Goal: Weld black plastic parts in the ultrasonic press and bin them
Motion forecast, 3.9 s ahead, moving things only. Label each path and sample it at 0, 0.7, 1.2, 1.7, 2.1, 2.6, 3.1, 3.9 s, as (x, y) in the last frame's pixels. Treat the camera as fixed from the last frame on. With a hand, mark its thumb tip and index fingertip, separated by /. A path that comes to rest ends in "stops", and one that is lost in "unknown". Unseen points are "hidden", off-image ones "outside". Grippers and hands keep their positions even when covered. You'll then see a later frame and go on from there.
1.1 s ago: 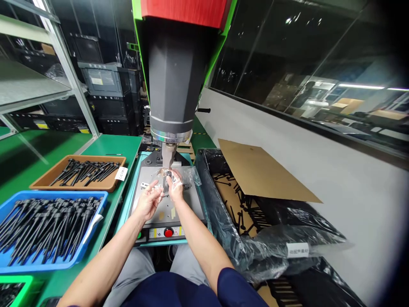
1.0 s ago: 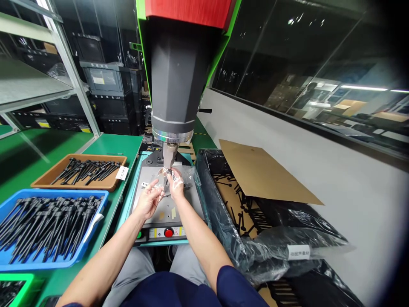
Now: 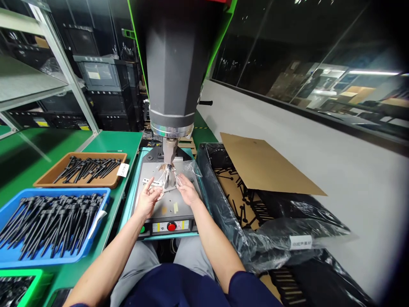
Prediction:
left hand: (162, 190)/(153, 178) (165, 192)/(157, 179) (161, 196)/(155, 192) (141, 227)/(132, 217) (141, 226)/(130, 215) (162, 198)/(162, 193) (166, 190)/(162, 181) (161, 180)/(164, 181)
right hand: (180, 185)/(179, 174) (185, 178)/(186, 180) (190, 184)/(190, 186) (201, 224)/(208, 211) (201, 225)/(208, 211) (201, 224)/(208, 211) (174, 212)/(174, 207) (177, 174)/(174, 171)

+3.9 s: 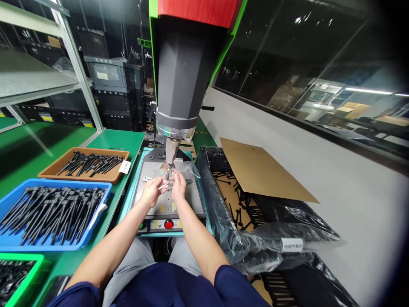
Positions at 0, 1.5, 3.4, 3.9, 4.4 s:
black plastic rod with head: (170, 177) (173, 204) hidden hidden hidden
left hand: (162, 178)/(165, 179) (152, 202)/(149, 198) outside unknown
right hand: (178, 173)/(174, 170) (169, 209)/(171, 200) unknown

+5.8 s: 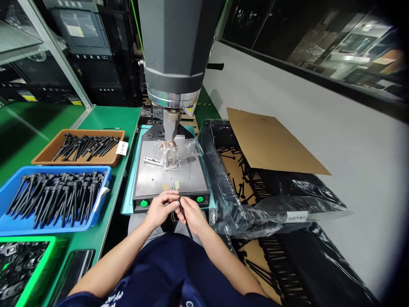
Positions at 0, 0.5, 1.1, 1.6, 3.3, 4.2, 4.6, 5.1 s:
black plastic rod with head: (185, 219) (191, 221) (168, 190) (170, 161) (169, 157) stops
left hand: (177, 201)/(177, 197) (167, 169)/(162, 165) (166, 171)/(162, 163) (169, 171)/(163, 161) (170, 170)/(163, 161) (167, 188)/(162, 183) (141, 201)/(132, 191) (141, 201)/(134, 192)
right hand: (182, 197)/(177, 202) (186, 198)/(183, 202) (166, 175)/(165, 175) (173, 153)/(173, 148) (175, 154)/(173, 153) (196, 177)/(193, 173) (202, 200)/(207, 187) (201, 200)/(208, 187)

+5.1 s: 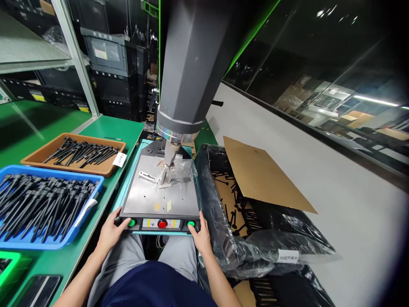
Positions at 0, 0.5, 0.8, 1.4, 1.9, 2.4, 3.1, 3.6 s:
black plastic rod with head: (166, 174) (166, 174) (166, 174) (166, 174) (166, 173) (169, 186) (183, 209) (169, 209)
left hand: (128, 217)/(123, 207) (157, 197)/(154, 189) (164, 190)/(161, 186) (163, 193)/(164, 183) (162, 186)/(156, 170) (161, 187)/(156, 171) (161, 217)/(157, 221) (167, 225)/(162, 228)
right hand: (192, 225)/(200, 211) (191, 224)/(200, 211) (194, 222)/(198, 212) (165, 186)/(168, 178) (166, 163)/(166, 161) (168, 172)/(173, 172) (175, 212)/(183, 207) (165, 208)/(172, 202)

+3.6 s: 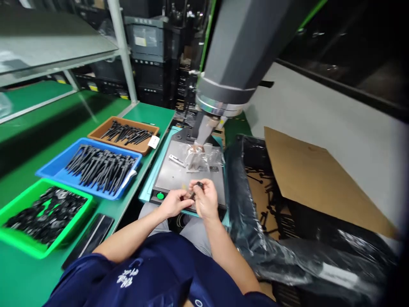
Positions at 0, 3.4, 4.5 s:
small black plastic cap: hidden (176, 177) (189, 199)
left hand: (193, 202)/(188, 204) (178, 180)/(178, 176) (188, 202)/(193, 197)

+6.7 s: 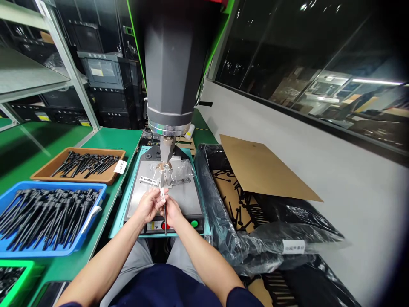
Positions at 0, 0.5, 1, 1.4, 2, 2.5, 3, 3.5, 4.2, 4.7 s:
black plastic rod with head: (166, 214) (166, 179) (164, 175) stops
left hand: (161, 190)/(158, 191) (163, 188)/(161, 189) (164, 184)/(162, 184) (163, 185)/(161, 184) (169, 187)/(166, 186) (171, 186)/(169, 183) (174, 186)/(171, 183) (177, 187)/(176, 188) (178, 201)/(174, 194) (134, 226)/(129, 211)
right hand: (164, 194)/(163, 198) (168, 174)/(169, 169) (164, 165)/(166, 162) (167, 165)/(166, 163) (178, 162)/(177, 160) (181, 169)/(180, 169) (186, 182)/(183, 180) (186, 189)/(183, 187) (186, 191)/(182, 189) (194, 222)/(195, 208)

